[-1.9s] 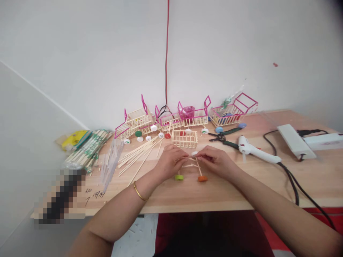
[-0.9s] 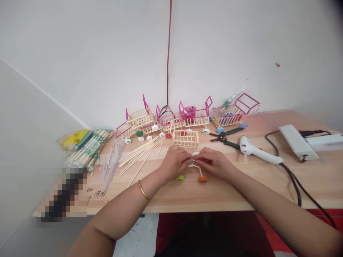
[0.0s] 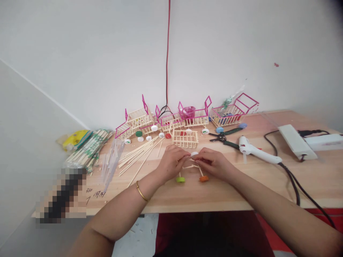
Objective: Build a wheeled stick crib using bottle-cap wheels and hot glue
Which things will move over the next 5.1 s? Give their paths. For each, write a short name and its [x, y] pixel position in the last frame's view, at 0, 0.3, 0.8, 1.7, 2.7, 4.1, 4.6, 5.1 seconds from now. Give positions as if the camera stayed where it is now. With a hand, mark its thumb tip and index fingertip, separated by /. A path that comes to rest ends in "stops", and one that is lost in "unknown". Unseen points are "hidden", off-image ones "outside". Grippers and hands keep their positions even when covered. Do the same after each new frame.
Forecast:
left hand: [189, 157]/[191, 156] [183, 151]/[181, 158] [178, 149]/[172, 159] [195, 166]/[194, 165] [181, 150]/[173, 158] [170, 153]/[170, 156] [170, 160]/[171, 163] [169, 160]/[167, 164]
right hand: [196, 161]/[192, 160] [198, 158]/[193, 158] [203, 152]/[201, 154] [201, 155]/[199, 157] [202, 154]/[200, 156] [200, 160]/[198, 160] stops

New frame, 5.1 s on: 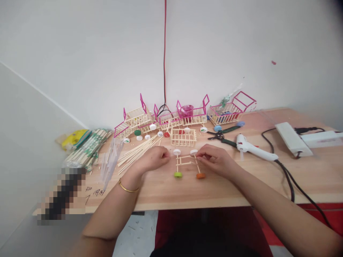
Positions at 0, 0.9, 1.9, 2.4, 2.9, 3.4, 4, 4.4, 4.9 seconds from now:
left hand: [167, 159]/[165, 163] [169, 167]/[168, 170] [163, 172]/[163, 176] [156, 182]/[155, 185] [139, 202]/[134, 212] [142, 208]/[134, 212] [183, 158]/[179, 158] [191, 165]/[188, 160] [194, 165]/[194, 161]
right hand: [199, 157]/[197, 158] [200, 157]/[197, 158] [201, 156]/[199, 158] [201, 156]/[199, 157] [201, 156]/[199, 157] [202, 155]/[200, 156] stops

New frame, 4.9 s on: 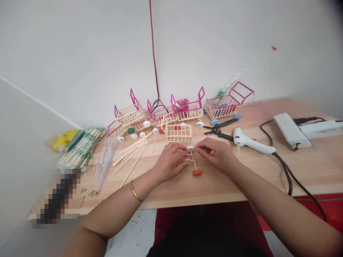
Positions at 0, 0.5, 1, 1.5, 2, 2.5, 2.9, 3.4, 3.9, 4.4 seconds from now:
stick chassis with four bottle-cap wheels: [184, 158] [180, 155] [175, 147] [174, 146] [173, 149] [181, 157] stops
left hand: [189, 162]/[189, 158] [181, 154]/[183, 151] [175, 148]/[175, 146] [174, 148]/[175, 146] [174, 150]/[175, 147] [186, 161]/[186, 154] [185, 162]/[183, 148] [184, 162]/[181, 152] stops
right hand: [197, 149]/[196, 151] [198, 148]/[197, 150] [194, 153]/[189, 152] [191, 156]/[188, 158] [169, 232]/[167, 230] [189, 185]/[201, 187] [197, 137]/[206, 145] [186, 157]/[183, 150] [185, 160]/[183, 154] [186, 160]/[183, 154]

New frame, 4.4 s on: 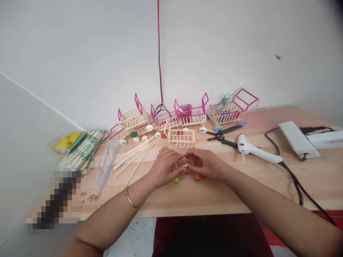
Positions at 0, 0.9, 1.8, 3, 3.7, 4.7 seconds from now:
left hand: [187, 169]/[186, 159] [175, 154]/[178, 152] [171, 148]/[175, 152] [184, 168]/[182, 157] [183, 168]/[182, 157] [186, 171]/[184, 158]

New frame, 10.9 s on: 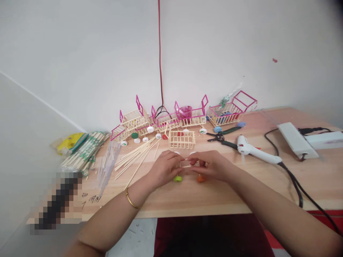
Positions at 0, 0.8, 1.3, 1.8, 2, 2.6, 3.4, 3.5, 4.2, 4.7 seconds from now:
left hand: [185, 169]/[186, 159] [181, 162]/[180, 154] [185, 170]/[183, 159] stops
right hand: [191, 169]/[187, 162] [193, 157]/[192, 153] [190, 168]/[187, 158] stops

